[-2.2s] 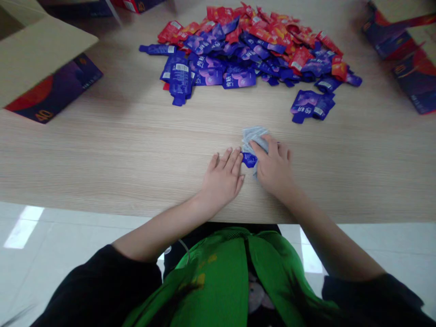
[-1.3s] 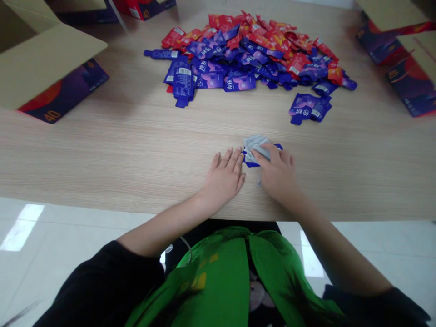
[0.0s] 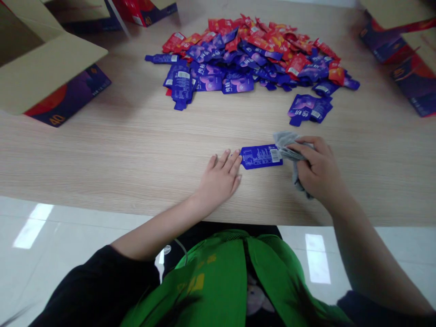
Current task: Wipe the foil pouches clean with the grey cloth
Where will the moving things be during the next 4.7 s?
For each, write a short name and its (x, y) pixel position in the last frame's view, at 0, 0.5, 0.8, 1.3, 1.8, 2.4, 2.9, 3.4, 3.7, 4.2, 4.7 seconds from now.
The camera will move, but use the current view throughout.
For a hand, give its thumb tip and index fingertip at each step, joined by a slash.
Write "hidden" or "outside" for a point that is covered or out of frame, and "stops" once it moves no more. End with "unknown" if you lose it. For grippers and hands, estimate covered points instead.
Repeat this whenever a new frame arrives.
grey cloth: (291, 150) (257, 143) (288, 149) (241, 143) (282, 146) (255, 141) (284, 143) (251, 143) (290, 145) (241, 142) (284, 144)
purple foil pouch: (261, 156) (253, 160) (263, 156) (266, 156) (262, 157) (249, 160) (261, 157) (248, 161) (263, 157) (271, 155) (263, 157)
right hand: (301, 160)/(283, 148) (260, 162)/(253, 146) (291, 160)/(282, 145) (247, 160)/(237, 145) (289, 159)/(277, 145) (252, 159)/(249, 144) (290, 150)/(282, 128) (251, 161)/(249, 144) (291, 160)/(287, 143) (246, 159)/(238, 145) (288, 158)/(282, 140)

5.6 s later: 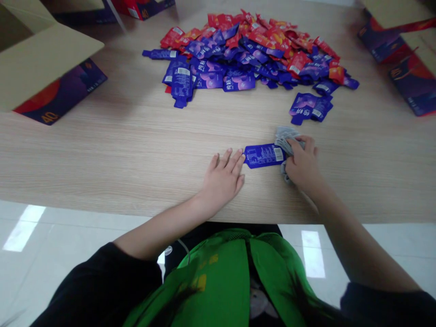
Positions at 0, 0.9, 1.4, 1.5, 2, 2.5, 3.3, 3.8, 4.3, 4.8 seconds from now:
grey cloth: (287, 144) (284, 148) (271, 138) (262, 122) (250, 92) (283, 96) (281, 129) (290, 140) (301, 146) (265, 141)
purple foil pouch: (264, 155) (264, 156) (249, 134) (241, 120) (231, 87) (228, 103) stops
purple foil pouch: hidden hidden hidden hidden hidden hidden hidden (265, 113) (259, 149) (254, 153)
purple foil pouch: hidden hidden hidden hidden hidden (263, 74) (263, 110) (267, 94) stops
left hand: (243, 175)/(244, 156) (243, 173)/(245, 157) (251, 158)/(249, 138) (246, 143)/(241, 123) (241, 102)/(236, 90) (265, 82)/(267, 68) (272, 132)/(268, 119) (268, 123)/(267, 104) (261, 144)/(267, 139) (252, 165)/(243, 146)
right hand: (292, 158)/(285, 141) (290, 162)/(284, 144) (274, 153)/(269, 138) (265, 137)/(261, 122) (257, 101)/(251, 89) (286, 105)/(281, 93) (288, 141)/(280, 128) (295, 146)/(287, 135) (303, 154)/(299, 143) (272, 153)/(261, 138)

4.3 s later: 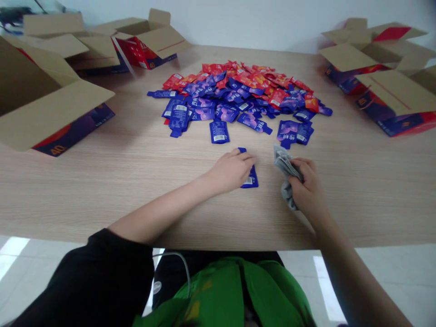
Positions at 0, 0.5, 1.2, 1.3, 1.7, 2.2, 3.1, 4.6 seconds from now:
grey cloth: (287, 169) (253, 165) (246, 165) (248, 164) (222, 164) (260, 165) (260, 165) (239, 169)
left hand: (249, 168)/(256, 162) (243, 188)/(235, 169) (232, 196)/(236, 177) (231, 196)/(235, 177) (234, 201)/(230, 182) (231, 197)/(232, 177) stops
right hand: (290, 176)/(284, 166) (261, 176)/(249, 162) (255, 178)/(243, 165) (258, 176)/(245, 163) (229, 177)/(220, 165) (263, 181)/(259, 164) (264, 181)/(259, 163) (245, 184)/(235, 172)

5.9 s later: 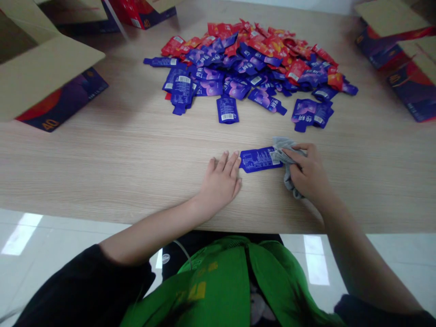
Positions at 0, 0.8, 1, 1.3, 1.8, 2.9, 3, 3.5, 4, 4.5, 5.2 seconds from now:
grey cloth: (287, 154) (289, 157) (244, 146) (242, 148) (273, 148) (272, 150) (277, 148) (259, 143) (262, 134) (276, 145) (251, 149)
purple foil pouch: (260, 159) (260, 157) (246, 163) (260, 157) (258, 160) (258, 160) (257, 161) (253, 161) (253, 160) (258, 160) (253, 163)
right hand: (294, 163)/(279, 151) (299, 166)/(284, 153) (256, 161)/(242, 146) (250, 164)/(241, 147) (273, 165)/(270, 148) (281, 164)/(271, 148) (286, 159)/(274, 142) (262, 161)/(256, 143) (266, 152)/(257, 130) (278, 160)/(274, 141) (257, 168)/(248, 151)

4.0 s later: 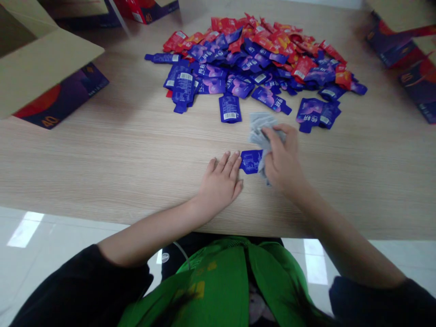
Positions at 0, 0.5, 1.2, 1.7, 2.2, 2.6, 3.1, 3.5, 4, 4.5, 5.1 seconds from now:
grey cloth: (264, 135) (278, 146) (253, 150) (291, 148) (286, 166) (286, 164) (284, 170) (284, 158) (275, 142) (259, 137) (231, 142)
purple foil pouch: (255, 162) (259, 162) (255, 164) (257, 162) (260, 160) (258, 160) (266, 151) (255, 152) (257, 152) (253, 154) (269, 156)
right hand: (269, 154)/(259, 132) (280, 162)/(277, 142) (258, 170)/(250, 152) (291, 161)/(283, 140) (294, 177)/(279, 165) (294, 174)/(278, 162) (293, 178)/(279, 161) (291, 170)/(276, 151) (282, 151)/(268, 134) (261, 156)/(255, 136) (241, 157)/(230, 142)

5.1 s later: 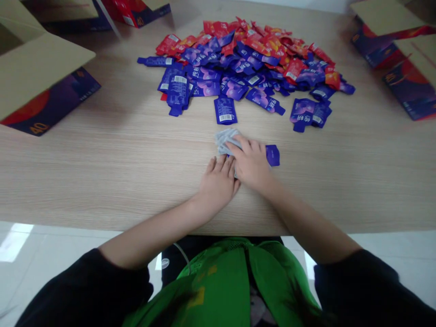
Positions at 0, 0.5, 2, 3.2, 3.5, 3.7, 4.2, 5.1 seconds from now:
grey cloth: (228, 143) (284, 150) (241, 146) (276, 149) (280, 138) (235, 144) (286, 148) (286, 145)
left hand: (239, 178)/(237, 160) (240, 179)/(239, 159) (237, 181)/(241, 162) (232, 179)/(240, 162) (233, 179)/(239, 162) (235, 178)/(239, 163) (230, 178)/(240, 162) (231, 177)/(239, 162)
right hand: (238, 157)/(227, 143) (290, 163)/(281, 145) (247, 162)/(238, 147) (281, 166)/(275, 148) (283, 154)/(273, 135) (243, 159)/(235, 145) (291, 160)/(284, 144) (292, 155)/(284, 141)

